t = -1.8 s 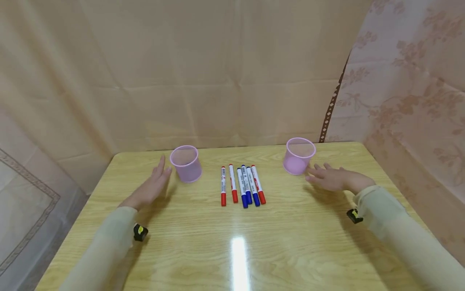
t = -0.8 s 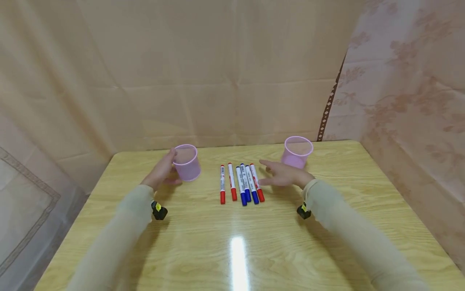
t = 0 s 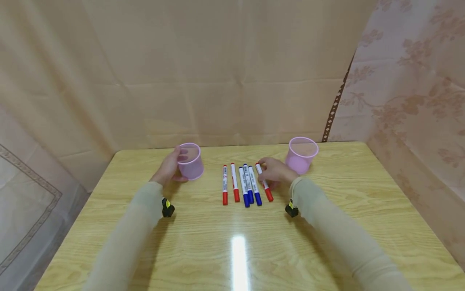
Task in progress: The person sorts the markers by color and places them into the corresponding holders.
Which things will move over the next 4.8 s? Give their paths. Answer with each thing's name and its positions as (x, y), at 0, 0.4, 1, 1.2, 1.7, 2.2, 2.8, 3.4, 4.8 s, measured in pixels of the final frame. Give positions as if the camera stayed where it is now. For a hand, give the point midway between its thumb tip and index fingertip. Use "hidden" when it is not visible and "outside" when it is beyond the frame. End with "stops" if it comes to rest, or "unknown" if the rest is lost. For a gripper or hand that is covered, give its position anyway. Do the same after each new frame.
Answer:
white marker with red cap: (264, 182) (264, 181) (265, 182) (266, 182) (266, 182) (267, 181) (261, 171) (241, 163) (195, 137)
right hand: (259, 172) (259, 172) (259, 172) (259, 172) (260, 173) (261, 171) (252, 161) (232, 151) (196, 123)

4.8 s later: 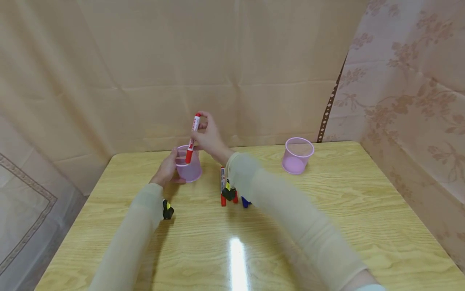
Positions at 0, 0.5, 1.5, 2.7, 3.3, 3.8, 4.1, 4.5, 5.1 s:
white marker with red cap: (193, 138) (188, 140) (183, 152) (183, 159) stops
right hand: (195, 124) (190, 126) (181, 135) (180, 145) (179, 145) (180, 143) (180, 142) (181, 144) (185, 140)

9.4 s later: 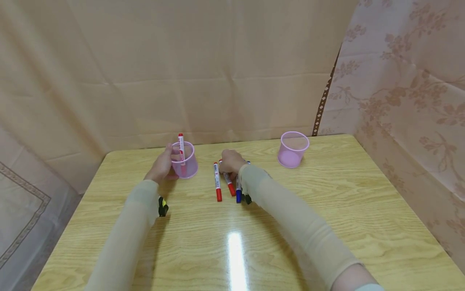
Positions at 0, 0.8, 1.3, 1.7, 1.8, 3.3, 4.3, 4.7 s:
white marker with red cap: (227, 178) (219, 166) (210, 161) (202, 160) (201, 160) (184, 142) (186, 136) (187, 140)
right hand: (225, 169) (213, 160) (203, 153) (194, 150) (193, 149) (184, 126) (185, 122) (186, 126)

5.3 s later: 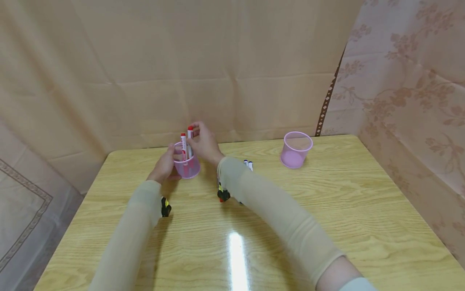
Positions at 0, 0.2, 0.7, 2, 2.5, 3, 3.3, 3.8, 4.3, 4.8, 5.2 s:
white marker with red cap: (190, 145) (188, 149) (180, 156) stops
right hand: (189, 134) (187, 136) (177, 142) (177, 140) (177, 142) (176, 140) (178, 141) (182, 140) (192, 134) (209, 160) (217, 174)

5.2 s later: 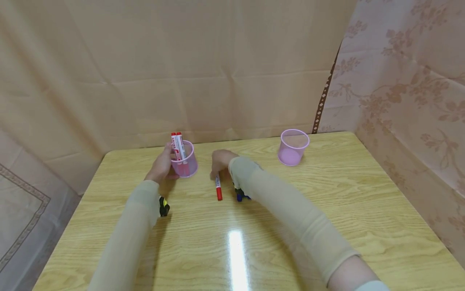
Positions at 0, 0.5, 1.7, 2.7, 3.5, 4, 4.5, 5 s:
white marker with red cap: (218, 181) (220, 180) (220, 180) (221, 179) (214, 166) (204, 153) (193, 139) (189, 128)
right hand: (214, 173) (216, 175) (215, 175) (217, 173) (210, 160) (198, 144) (190, 124) (189, 111)

